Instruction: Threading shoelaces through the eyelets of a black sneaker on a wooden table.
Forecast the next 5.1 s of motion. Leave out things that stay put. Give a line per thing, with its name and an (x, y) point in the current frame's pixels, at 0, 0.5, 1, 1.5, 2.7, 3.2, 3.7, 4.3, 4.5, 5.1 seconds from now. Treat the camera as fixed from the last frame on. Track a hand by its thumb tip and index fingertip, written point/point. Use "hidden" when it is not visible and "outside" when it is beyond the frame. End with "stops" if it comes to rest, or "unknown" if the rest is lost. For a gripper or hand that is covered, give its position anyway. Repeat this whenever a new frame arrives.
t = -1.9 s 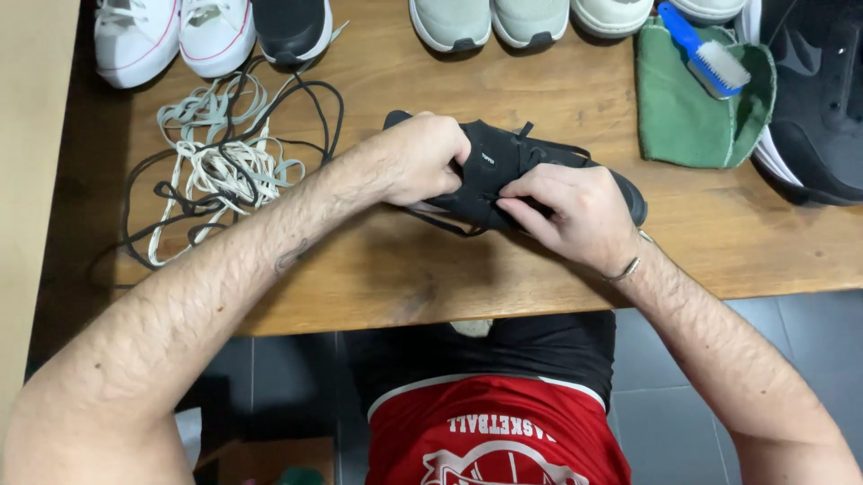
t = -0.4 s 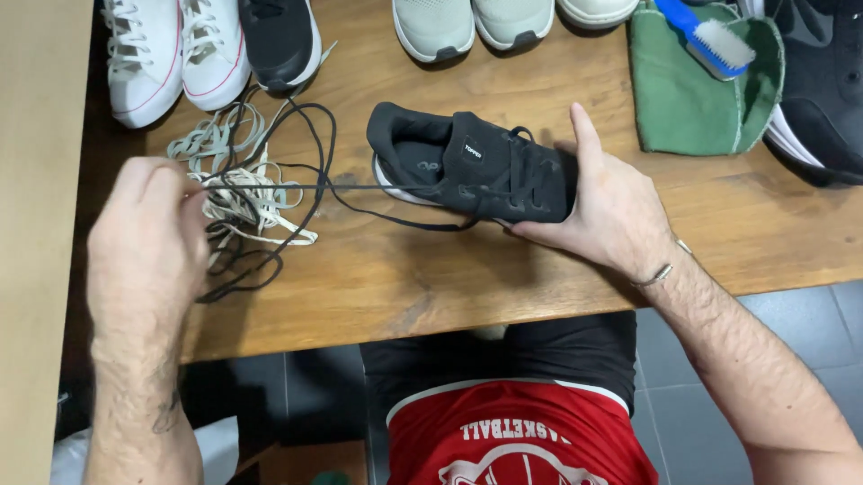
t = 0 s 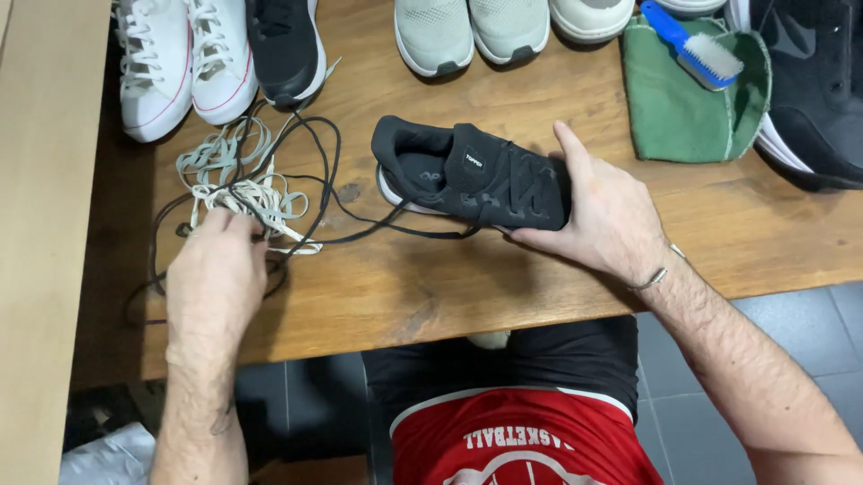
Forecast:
black sneaker with white sole: (491, 178) (494, 184) (482, 184) (493, 185) (490, 192) (479, 195) (479, 195) (492, 185) (487, 189) (498, 201)
black shoelace of the sneaker: (465, 222) (465, 227) (482, 195) (497, 182) (499, 174) (472, 230) (479, 229) (505, 200) stops
left hand: (263, 243)/(258, 233) (442, 202)/(429, 201) (438, 206)/(420, 209) (452, 181)/(430, 202) (455, 192)/(417, 208) (444, 201)/(453, 198) (445, 201)/(452, 190) (443, 210)/(444, 200) (446, 206)/(444, 197) (444, 204)/(446, 211)
right hand: (513, 237)/(561, 122) (518, 203)/(522, 145) (481, 189)/(475, 168) (522, 164)/(524, 166) (543, 137)/(539, 155) (469, 207)/(473, 203) (481, 200)/(486, 204) (528, 179)/(541, 190) (520, 182)/(531, 193) (519, 184)/(527, 193)

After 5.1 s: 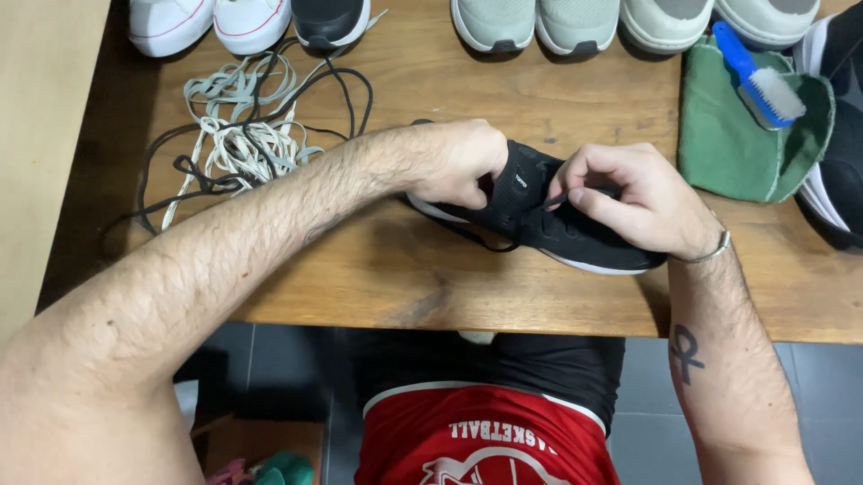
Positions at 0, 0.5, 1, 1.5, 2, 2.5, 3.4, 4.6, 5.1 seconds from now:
black sneaker with white sole: (537, 202) (537, 201) (539, 203) (541, 200) (538, 197) (536, 194) (528, 188) (535, 190) (509, 198)
black shoelace of the sneaker: (542, 209) (544, 201) (543, 195) (547, 193) (544, 188) (545, 187) (541, 183) (551, 185) (524, 192)
left hand: (479, 195)/(479, 202) (475, 188)/(460, 188) (460, 200)/(463, 201) (462, 184)/(458, 195) (472, 203)/(474, 199) (474, 203)/(474, 198) (460, 194)/(463, 211) (460, 193)/(454, 191) (442, 234)/(435, 227)
right hand: (570, 190)/(576, 201) (563, 182)/(567, 186) (552, 175)/(561, 175) (558, 173)/(559, 172) (512, 233)/(506, 231) (509, 225)/(505, 220) (508, 223)/(512, 221) (512, 222)/(515, 219) (487, 244)/(491, 241)

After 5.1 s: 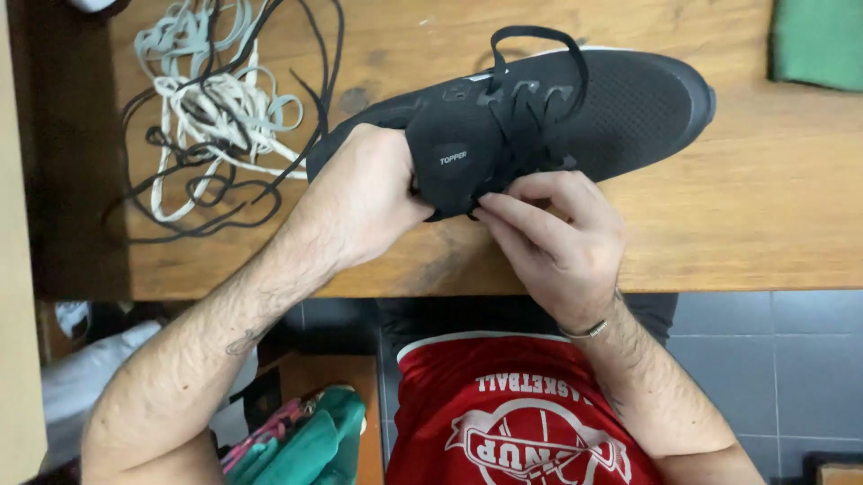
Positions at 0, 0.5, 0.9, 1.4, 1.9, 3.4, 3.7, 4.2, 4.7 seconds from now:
black sneaker with white sole: (512, 131) (493, 128) (501, 123) (503, 129) (489, 135) (481, 136) (482, 126) (475, 99) (482, 106)
black shoelace of the sneaker: (529, 124) (514, 123) (521, 116) (516, 123) (507, 131) (489, 149) (448, 165) (439, 163) (471, 134)
left hand: (431, 188)/(420, 181) (407, 195)/(398, 204) (417, 197)/(394, 201) (416, 195)/(392, 198) (403, 185)/(398, 203) (410, 106)/(432, 132) (383, 82)/(428, 99) (380, 63)/(414, 101) (401, 108)/(426, 112)
right hand: (484, 199)/(487, 195) (476, 205)/(474, 204) (477, 200)/(485, 199) (464, 209)/(468, 207) (457, 203)/(454, 191) (437, 214)/(437, 239) (416, 318)/(435, 346) (427, 445)/(457, 442) (473, 304)/(475, 267)

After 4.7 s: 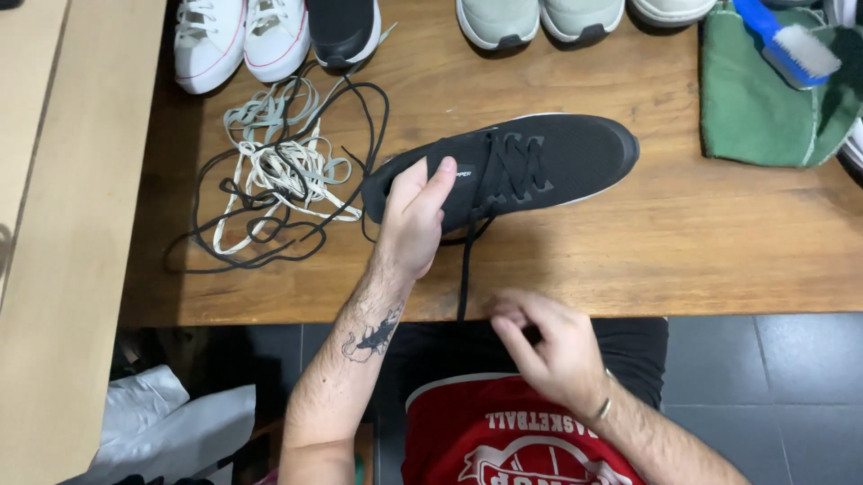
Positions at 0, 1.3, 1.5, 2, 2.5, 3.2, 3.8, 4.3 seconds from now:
black sneaker with white sole: (502, 170) (509, 188) (505, 186) (499, 196) (528, 196) (500, 216) (505, 211) (496, 206)
black shoelace of the sneaker: (494, 189) (498, 216) (499, 206) (509, 228) (521, 225) (550, 205) (549, 201) (504, 215)
left hand: (444, 168)/(460, 173) (448, 178)/(470, 178) (448, 170)/(474, 168) (484, 207)/(502, 201) (525, 140)/(475, 149) (430, 99)/(472, 100) (501, 162)/(523, 158) (488, 143)/(513, 138)
right hand: (494, 324)/(495, 295) (469, 272)/(474, 305) (494, 269)/(488, 282) (501, 267)/(495, 275) (548, 301)/(549, 324) outside/(860, 212) (742, 209)/(762, 168) (523, 213)/(527, 194)

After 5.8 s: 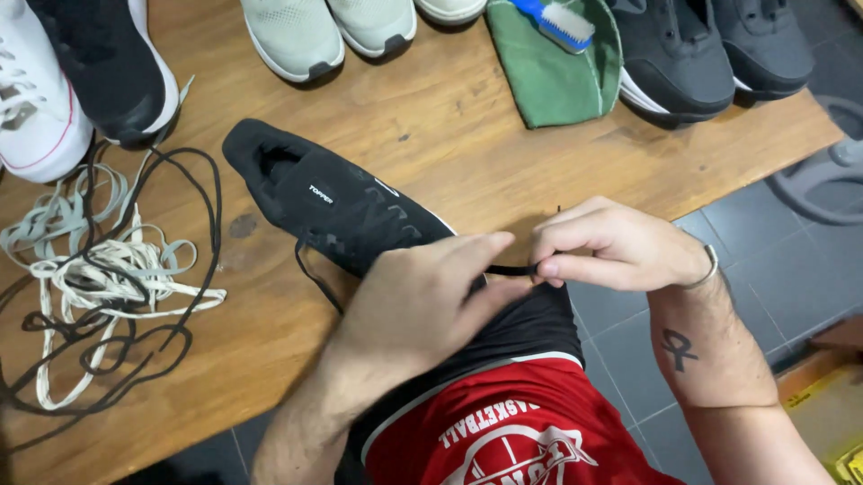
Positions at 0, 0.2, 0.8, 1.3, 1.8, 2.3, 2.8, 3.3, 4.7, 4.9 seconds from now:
black sneaker with white sole: (361, 218) (361, 218) (361, 218) (361, 218) (370, 238) (357, 226) (389, 227) (404, 238) (413, 248) (414, 241)
black shoelace of the sneaker: (378, 242) (377, 244) (385, 249) (392, 249) (383, 260) (382, 263) (402, 272) (436, 253) (441, 279) (435, 275)
left hand: (518, 288)/(500, 262) (521, 285)/(510, 287) (462, 318)/(454, 323) (474, 329)/(463, 328) (345, 127)/(296, 188) (309, 185)/(329, 223) (366, 262)/(384, 289) (396, 287)/(412, 289) (409, 307)/(417, 295) (407, 302)/(407, 288)
right hand: (545, 271)/(550, 281) (548, 274)/(550, 284) (544, 244)/(547, 242) (537, 219)/(527, 225) (479, 271)/(478, 283) (457, 237)/(454, 254) (405, 267)/(403, 286) (414, 282)/(412, 302) (423, 284)/(426, 308) (422, 287)/(423, 307)

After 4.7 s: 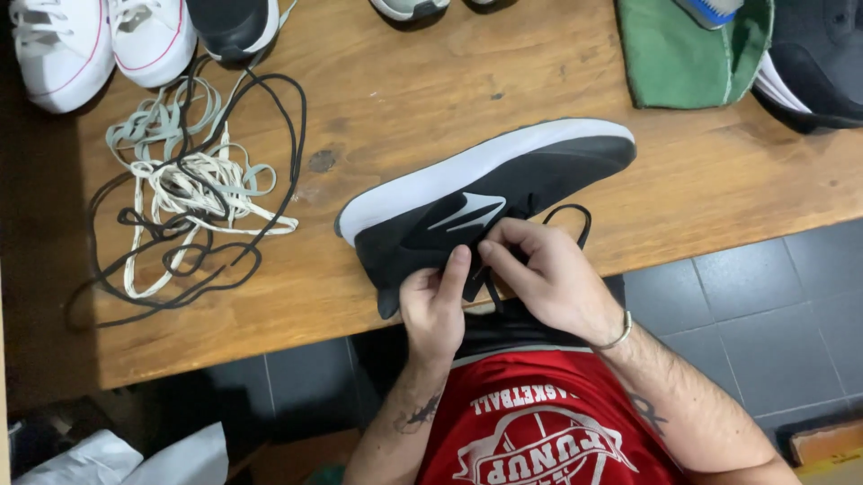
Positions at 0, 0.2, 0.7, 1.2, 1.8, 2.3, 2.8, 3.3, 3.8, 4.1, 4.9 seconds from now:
black sneaker with white sole: (479, 205) (483, 197) (482, 198) (479, 197) (483, 199) (497, 194) (496, 196) (493, 201) (487, 203) (482, 203) (480, 197)
black shoelace of the sneaker: (510, 240) (506, 234) (504, 231) (501, 230) (488, 273) (480, 276) (480, 276) (480, 279) (505, 267) (500, 267) (497, 260)
left hand: (464, 263)/(473, 253) (464, 258)/(466, 244) (474, 261)/(474, 249) (473, 265)/(480, 256) (457, 261)/(472, 262) (465, 262)/(472, 252) (466, 258)/(471, 246) (455, 263)/(466, 260) (455, 264)/(460, 277) (451, 262)/(459, 273) (459, 251)/(462, 264)
right hand: (490, 241)/(488, 266) (490, 243)/(486, 264) (491, 242)/(488, 263) (495, 247)/(491, 268) (498, 256)/(495, 272) (488, 259)/(489, 282) (487, 255)/(487, 283) (488, 262)/(483, 282) (480, 235)/(465, 228) (471, 238)/(461, 231) (463, 240)/(457, 230)

